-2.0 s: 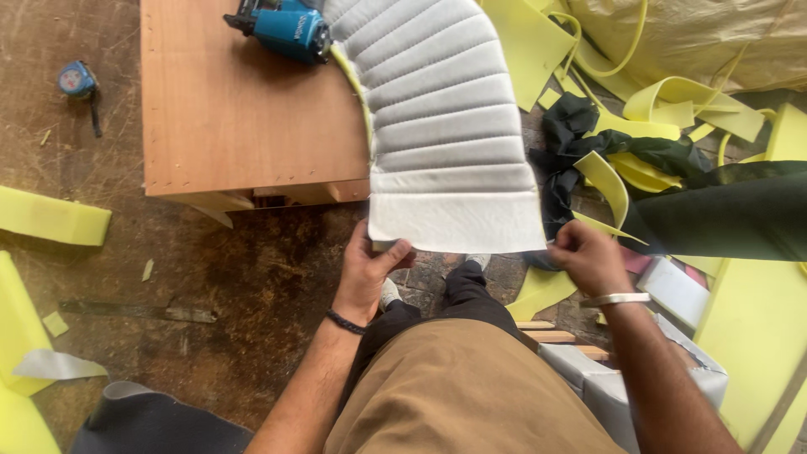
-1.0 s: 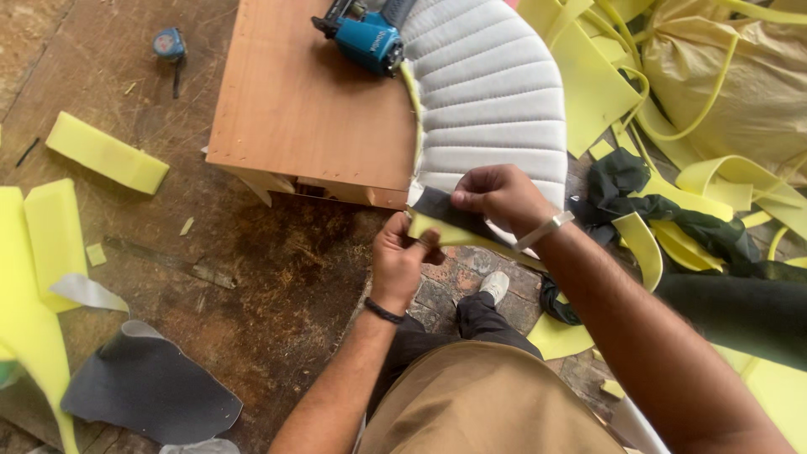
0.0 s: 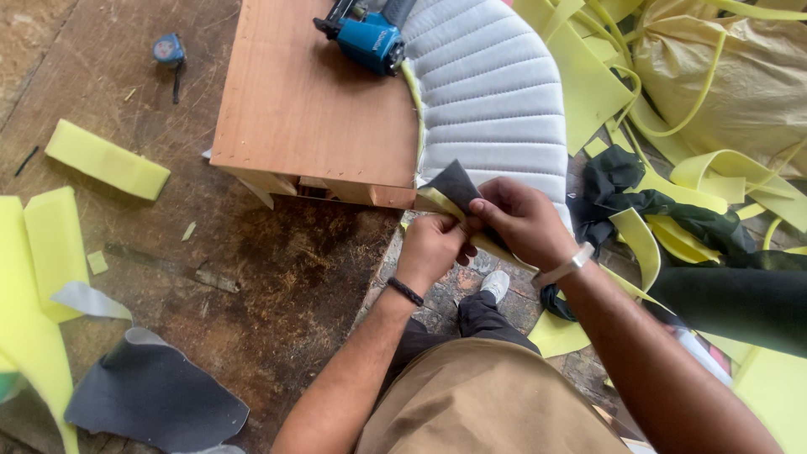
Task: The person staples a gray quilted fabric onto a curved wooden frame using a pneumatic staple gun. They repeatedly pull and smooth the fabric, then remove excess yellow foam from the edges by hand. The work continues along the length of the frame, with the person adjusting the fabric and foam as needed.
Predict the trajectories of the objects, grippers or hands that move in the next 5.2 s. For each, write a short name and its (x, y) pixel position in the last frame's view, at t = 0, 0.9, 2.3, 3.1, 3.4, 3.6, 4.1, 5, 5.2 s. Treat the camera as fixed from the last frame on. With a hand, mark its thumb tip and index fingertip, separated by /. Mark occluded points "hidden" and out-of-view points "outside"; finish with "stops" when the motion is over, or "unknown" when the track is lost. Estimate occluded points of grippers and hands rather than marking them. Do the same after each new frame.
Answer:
gray quilted fabric panel with foam backing: (487, 101) (471, 77) (474, 69) (477, 70) (476, 63) stops
left hand: (474, 220)/(472, 243) (471, 260)/(463, 248) (448, 120)/(440, 123) (452, 120)/(441, 122) (451, 116)/(441, 118) (452, 114)/(443, 116) (452, 112)/(441, 117) (447, 106)/(440, 113) (448, 106)/(440, 111)
right hand: (476, 212)/(477, 208) (487, 143)/(494, 145) (451, 156)/(470, 158) (460, 159)/(476, 157) (466, 159)/(482, 156) (482, 165)/(488, 165) (495, 180)/(513, 178) (506, 146)/(516, 143) (474, 170)/(498, 147)

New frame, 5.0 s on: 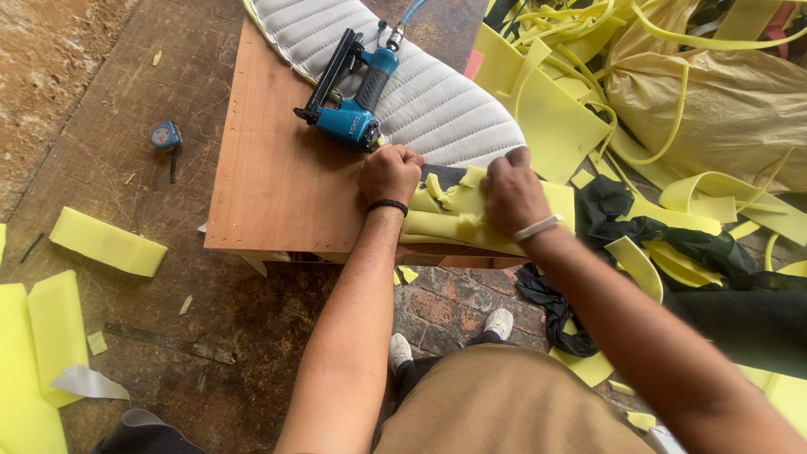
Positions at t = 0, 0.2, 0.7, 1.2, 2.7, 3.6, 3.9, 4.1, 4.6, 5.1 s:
gray quilted fabric panel with foam backing: (439, 107) (438, 110) (445, 108) (433, 93) (432, 91) (436, 88) (436, 88) (434, 88) (432, 84) (426, 86)
left hand: (419, 155)/(414, 162) (420, 154)/(414, 160) (421, 148)/(418, 152) (419, 135)/(411, 142) (413, 133)/(407, 137) (416, 130)/(409, 136) (415, 132)/(408, 136) (414, 131)/(407, 136) (413, 130)/(405, 136) (461, 157)/(456, 148)
right hand: (480, 182)/(489, 176) (451, 210)/(471, 184) (478, 178)/(485, 179) (446, 188)/(461, 187) (481, 143)/(488, 157) (472, 169)/(486, 179) (521, 143)/(529, 153) (464, 183)/(475, 167) (483, 150)/(493, 161) (516, 147)/(509, 153)

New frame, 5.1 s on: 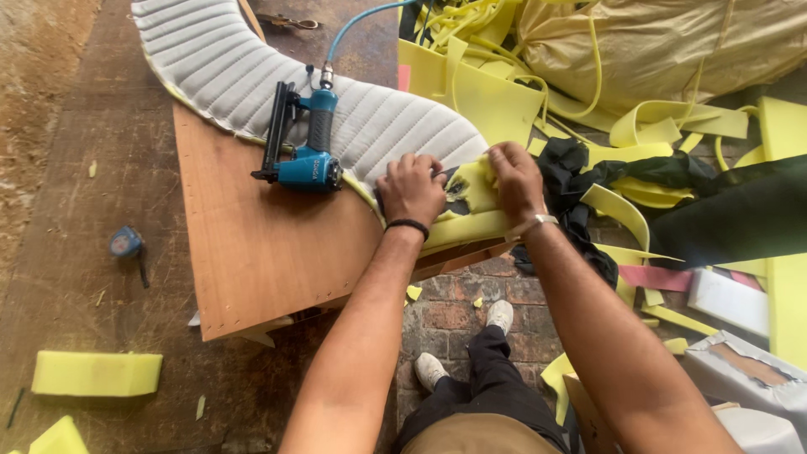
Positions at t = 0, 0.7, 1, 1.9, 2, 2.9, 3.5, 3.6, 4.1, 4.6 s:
gray quilted fabric panel with foam backing: (388, 122) (387, 126) (385, 127) (382, 135) (381, 134) (400, 142) (414, 146) (410, 151) (422, 153) (429, 153)
left hand: (442, 176)/(435, 170) (442, 175)/(429, 174) (445, 176)/(435, 173) (436, 177)/(425, 179) (434, 177)/(422, 178) (438, 191)/(431, 192) (440, 196)/(434, 200) (441, 201)/(433, 204) (440, 207)/(433, 209) (440, 207)/(433, 211)
right hand: (491, 150)/(485, 159) (477, 176)/(492, 179) (508, 162)/(519, 149) (467, 167)/(479, 173) (519, 153)/(518, 162) (533, 184)/(532, 192) (490, 206)/(496, 207) (493, 197)/(497, 205) (512, 246)/(505, 225) (527, 236)/(527, 222)

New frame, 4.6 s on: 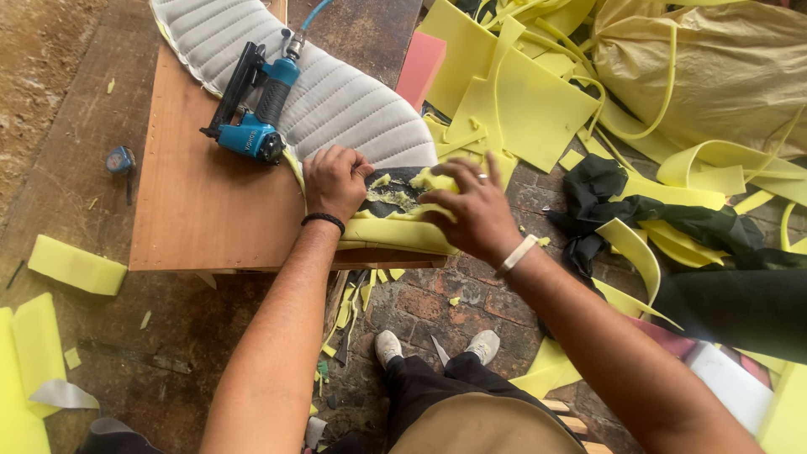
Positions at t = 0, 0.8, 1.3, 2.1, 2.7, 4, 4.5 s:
gray quilted fabric panel with foam backing: (347, 111) (353, 112) (346, 115) (334, 110) (332, 113) (321, 110) (333, 107)
left hand: (372, 166)/(364, 170) (375, 165)/(363, 170) (370, 169)/(360, 173) (370, 166)/(362, 166) (389, 178)/(383, 180) (390, 168)/(385, 167) (431, 160)/(423, 164)
right hand: (430, 218)/(433, 203) (484, 216)/(474, 198) (440, 208)/(447, 199) (418, 189)/(418, 171) (395, 190)/(403, 183) (456, 192)/(452, 177) (428, 175)/(438, 165)

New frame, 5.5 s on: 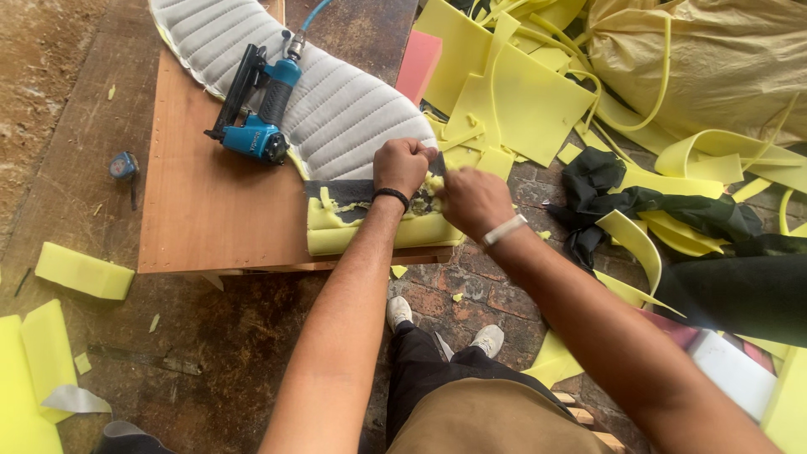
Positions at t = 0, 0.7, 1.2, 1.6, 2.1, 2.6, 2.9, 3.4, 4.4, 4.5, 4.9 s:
gray quilted fabric panel with foam backing: (351, 113) (348, 109) (351, 108) (344, 106) (326, 133) (318, 132) (317, 132) (312, 134) (319, 127) stops
left hand: (431, 150)/(424, 159) (438, 151)/(428, 156) (439, 146)/(429, 154) (438, 146)/(427, 155) (333, 207)/(332, 197) (323, 237)/(319, 240) (271, 238)/(269, 235) (296, 212)/(294, 213) (320, 218)/(312, 218) (319, 207)/(313, 211) (286, 201)/(288, 193)
right hand: (436, 192)/(451, 195) (438, 188)/(454, 191) (434, 211)/(442, 198) (504, 245)/(491, 225) (354, 232)/(360, 207) (342, 228)/(344, 207) (342, 223)/(344, 203) (338, 223)/(342, 204) (341, 215)/(345, 199) stops

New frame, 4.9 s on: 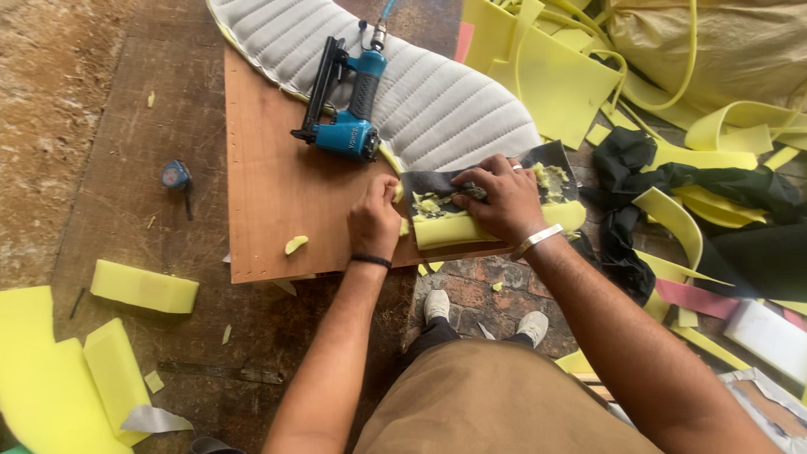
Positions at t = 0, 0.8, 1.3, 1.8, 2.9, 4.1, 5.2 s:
left hand: (382, 186)/(385, 178) (431, 182)/(422, 189) (422, 213)/(422, 210) (414, 198)/(409, 200) (404, 200)/(400, 203) (436, 184)/(421, 178) (433, 177)/(417, 156)
right hand: (456, 202)/(457, 186) (421, 223)/(446, 240) (420, 223)/(438, 231) (434, 222)/(453, 235) (430, 231)/(433, 214) (447, 236)/(450, 229) (577, 223)/(578, 222)

